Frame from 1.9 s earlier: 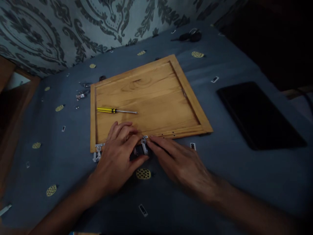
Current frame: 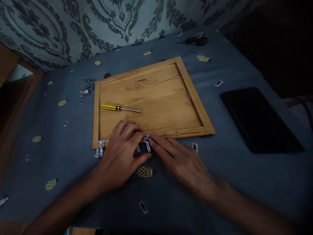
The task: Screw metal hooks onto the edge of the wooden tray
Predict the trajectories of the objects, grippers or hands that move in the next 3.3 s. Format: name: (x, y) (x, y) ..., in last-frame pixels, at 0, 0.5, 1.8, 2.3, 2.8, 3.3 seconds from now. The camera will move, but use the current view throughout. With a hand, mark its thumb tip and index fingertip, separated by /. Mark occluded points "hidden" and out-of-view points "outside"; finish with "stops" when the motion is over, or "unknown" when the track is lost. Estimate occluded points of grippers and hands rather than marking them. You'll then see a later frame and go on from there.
right hand: (163, 150)/(146, 141) (164, 149)/(148, 141) (163, 149)/(150, 142) (161, 149)/(150, 141) (161, 148)/(149, 142) (147, 126)/(137, 120)

